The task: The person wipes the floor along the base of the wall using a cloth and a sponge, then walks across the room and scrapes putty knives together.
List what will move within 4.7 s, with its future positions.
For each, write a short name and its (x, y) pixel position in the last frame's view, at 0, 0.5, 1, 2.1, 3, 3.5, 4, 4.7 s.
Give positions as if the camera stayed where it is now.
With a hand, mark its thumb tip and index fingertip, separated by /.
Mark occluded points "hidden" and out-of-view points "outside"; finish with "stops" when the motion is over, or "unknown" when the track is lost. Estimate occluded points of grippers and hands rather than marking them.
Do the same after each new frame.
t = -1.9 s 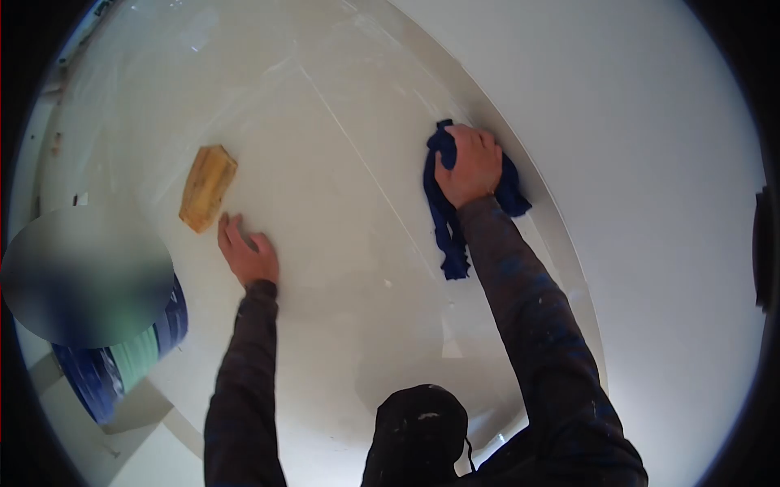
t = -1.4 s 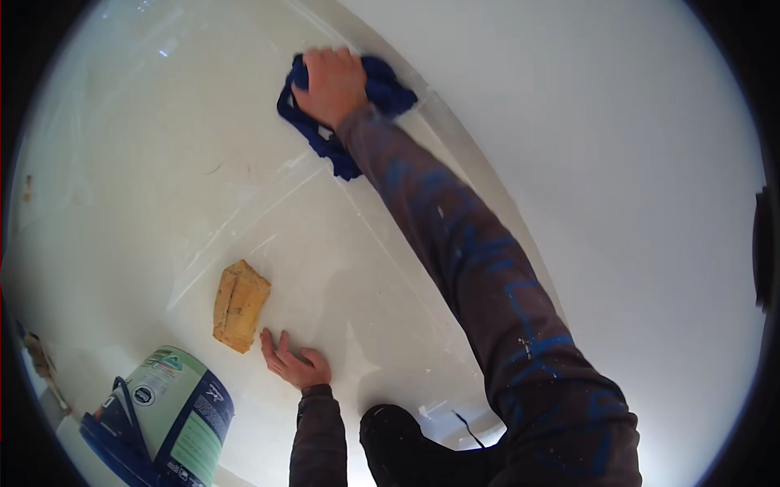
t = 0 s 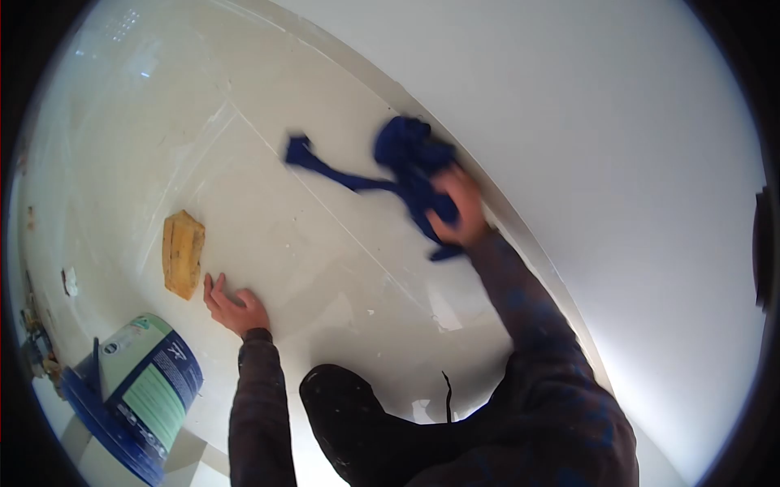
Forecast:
dark blue cloth: (412, 170) (472, 235) (319, 101) (467, 227) (407, 174) (533, 310) (510, 286) (515, 290)
right hand: (422, 219)/(427, 191) (476, 259)/(485, 228) (317, 112)/(329, 84) (484, 275)/(500, 240) (421, 194)/(434, 170) (539, 330)/(552, 310) (517, 311)/(535, 288) (523, 300)/(531, 279)

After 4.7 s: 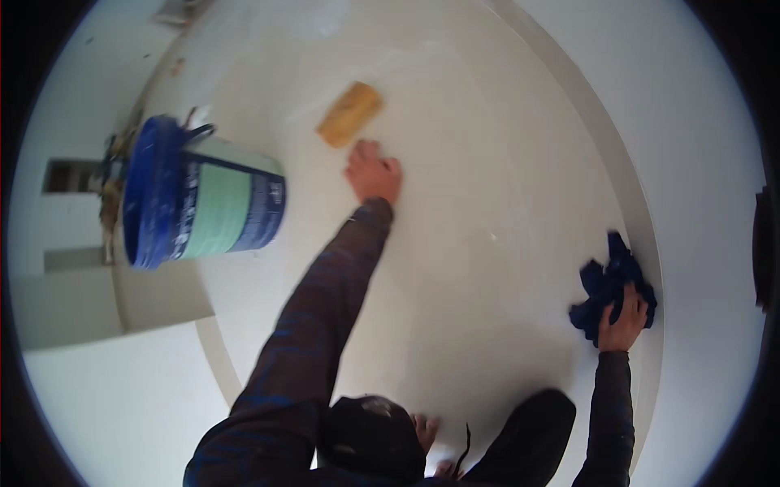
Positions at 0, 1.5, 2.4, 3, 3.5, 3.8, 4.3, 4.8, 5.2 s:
dark blue cloth: (612, 290) hidden hidden hidden hidden hidden hidden (593, 248) (593, 248)
wooden-handled paintbrush: hidden (145, 151) (145, 151) (145, 151) (145, 151) (148, 147) (161, 83) (167, 84) (167, 84)
metal putty knife: hidden (179, 63) (179, 63) (179, 63) (179, 63) (169, 66) (155, 62) (113, 102) (99, 78)
left hand: (385, 158)/(374, 142) (92, 51)/(100, 59) (100, 48)/(105, 46) (106, 112)/(110, 114) (142, 143)/(144, 153) (147, 141)/(151, 144) (157, 79)/(162, 81) (107, 106)/(111, 106) (89, 87)/(94, 88)

